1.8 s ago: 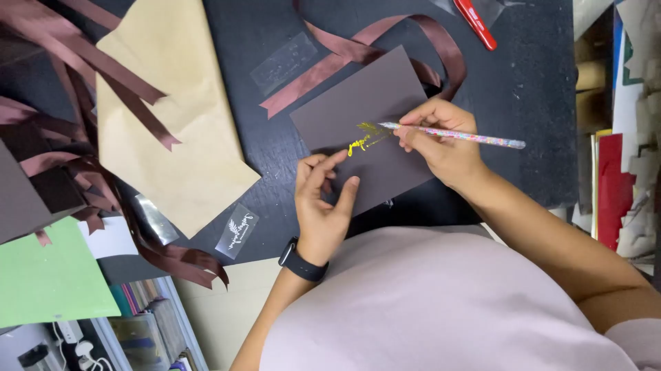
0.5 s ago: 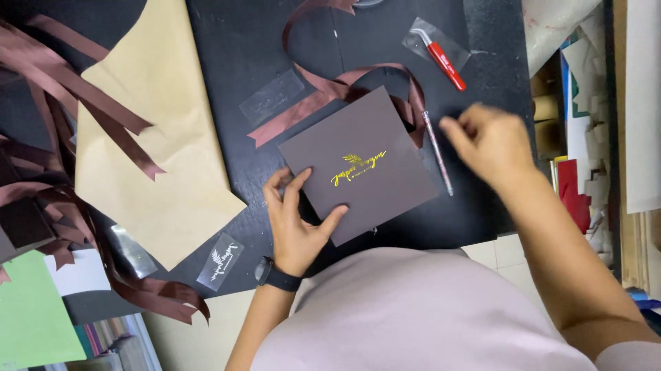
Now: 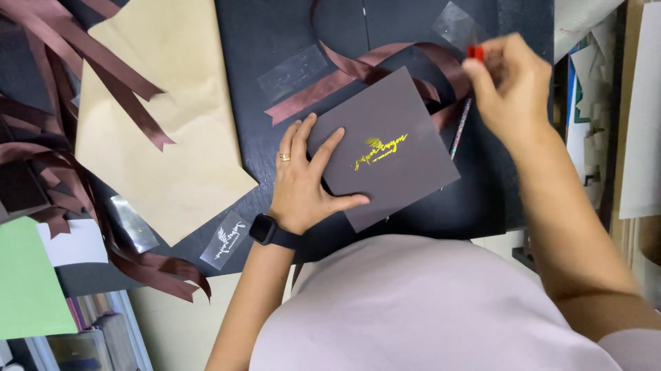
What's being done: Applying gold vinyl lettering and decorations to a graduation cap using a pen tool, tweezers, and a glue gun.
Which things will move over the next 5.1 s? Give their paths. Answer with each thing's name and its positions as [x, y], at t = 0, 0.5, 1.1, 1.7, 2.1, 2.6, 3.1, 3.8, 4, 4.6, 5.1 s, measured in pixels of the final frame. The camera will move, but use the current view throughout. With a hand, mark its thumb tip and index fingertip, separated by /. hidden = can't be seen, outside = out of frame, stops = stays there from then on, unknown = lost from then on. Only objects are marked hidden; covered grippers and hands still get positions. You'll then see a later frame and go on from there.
red curved tweezers: [476, 54] [404, 173] [404, 173] [403, 172] [399, 179] [398, 180] [397, 179] [397, 179] [397, 179] [432, 167] [419, 170]
left hand: [369, 201]/[342, 133] [368, 196]/[334, 137] [366, 195]/[333, 136] [366, 196]/[333, 136] [370, 196]/[331, 139] [365, 192]/[329, 143] [366, 191]/[328, 143] [368, 194]/[359, 161] [368, 193]/[364, 163] [367, 193]/[365, 163] [367, 196]/[351, 157]
right hand: [468, 60]/[481, 58] [396, 174]/[396, 164] [390, 171]/[389, 164] [389, 169]/[389, 164] [388, 173]/[389, 169] [389, 175]/[389, 170] [387, 173]/[388, 170] [388, 174]/[388, 169] [388, 174]/[388, 168] [420, 161]/[421, 151] [406, 166]/[403, 156]

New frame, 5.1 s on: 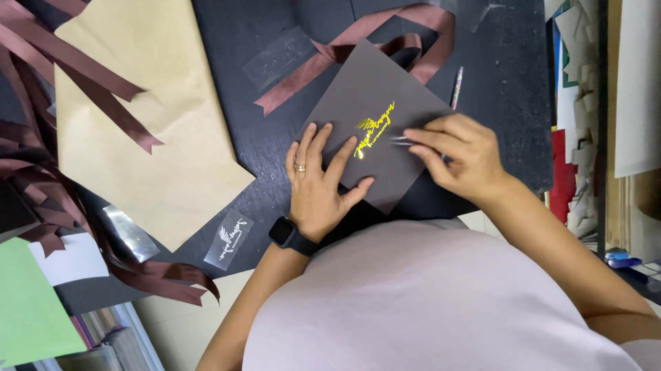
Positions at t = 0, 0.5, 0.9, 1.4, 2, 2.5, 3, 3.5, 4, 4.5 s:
red curved tweezers: [427, 145] [416, 128] [413, 130] [412, 131] stops
left hand: [373, 179]/[353, 140] [372, 182]/[340, 134] [372, 180]/[340, 133] [371, 180]/[340, 134] [371, 180]/[340, 134] [371, 181]/[339, 133] [371, 180]/[339, 133] [371, 180]/[339, 134] [371, 180]/[364, 146] [370, 177]/[369, 147]
right hand: [411, 143]/[407, 134] [399, 136]/[393, 132] [396, 137]/[392, 133] stops

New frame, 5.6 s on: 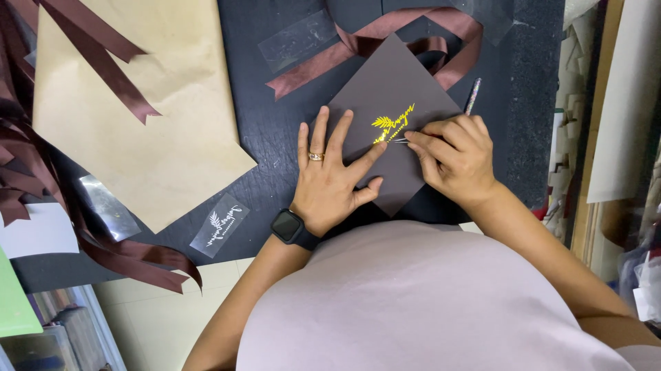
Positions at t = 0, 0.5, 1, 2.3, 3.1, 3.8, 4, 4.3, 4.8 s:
left hand: [383, 175]/[384, 144] [383, 176]/[384, 143] [383, 176]/[384, 143] [385, 177]/[376, 133] stops

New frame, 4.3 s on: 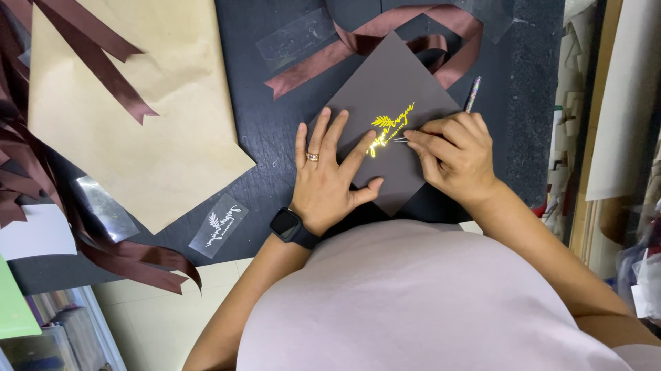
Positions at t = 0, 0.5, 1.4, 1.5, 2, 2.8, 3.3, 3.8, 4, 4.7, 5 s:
brown square cap with gold lettering: [393, 124] [393, 124] [393, 124] [393, 124] [393, 124] [393, 126] [375, 130] [381, 137] [383, 134] [372, 126] [372, 126]
floral patterned pen tool: [472, 96] [472, 96] [472, 96] [472, 96] [472, 96] [472, 96] [472, 96] [472, 96] [463, 131] [447, 162] [449, 174]
red curved tweezers: [430, 138] [430, 138] [434, 141] [434, 141] [433, 141] [454, 132] [506, 92] [473, 52] stops
left hand: [384, 176]/[374, 132] [384, 176]/[374, 132] [384, 177]/[385, 141] [384, 176]/[383, 138] [386, 175]/[378, 136] [385, 187]/[366, 131] [363, 199]/[350, 162] [360, 209]/[352, 178] [363, 189]/[355, 175] [388, 167]/[367, 106] [385, 165]/[368, 104]
right hand: [412, 140]/[405, 134] [412, 141]/[407, 136] [418, 143]/[411, 138] [417, 142]/[411, 137] [414, 141]/[408, 137] [443, 127]/[443, 113] [500, 83]/[508, 78] [453, 104]/[477, 102] [465, 125]/[460, 113] [412, 143]/[405, 131] [392, 152]/[400, 154]

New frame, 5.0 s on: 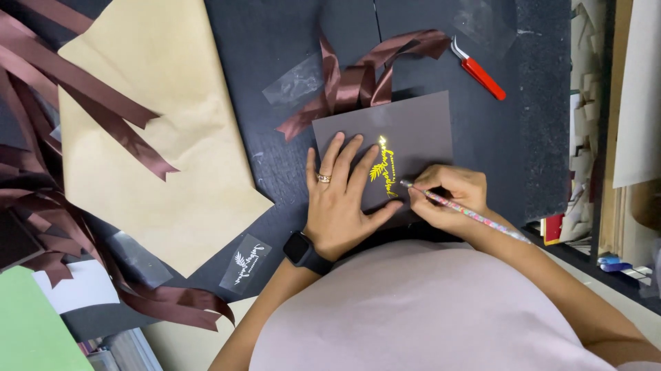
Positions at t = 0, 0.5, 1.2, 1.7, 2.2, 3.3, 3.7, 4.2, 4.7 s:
floral patterned pen tool: [466, 211] [477, 172] [457, 186] [461, 206] stops
right hand: [406, 188]/[414, 190] [430, 166]/[431, 194] [426, 166]/[404, 156] [402, 184]/[411, 190] stops

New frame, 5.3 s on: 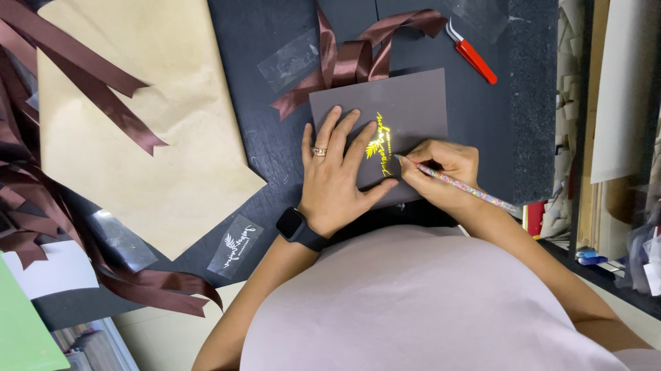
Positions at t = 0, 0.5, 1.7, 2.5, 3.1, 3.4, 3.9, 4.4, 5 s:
floral patterned pen tool: [456, 183] [456, 181] [456, 185] [455, 185] [458, 186] [468, 169] [451, 195] [448, 193] [448, 191]

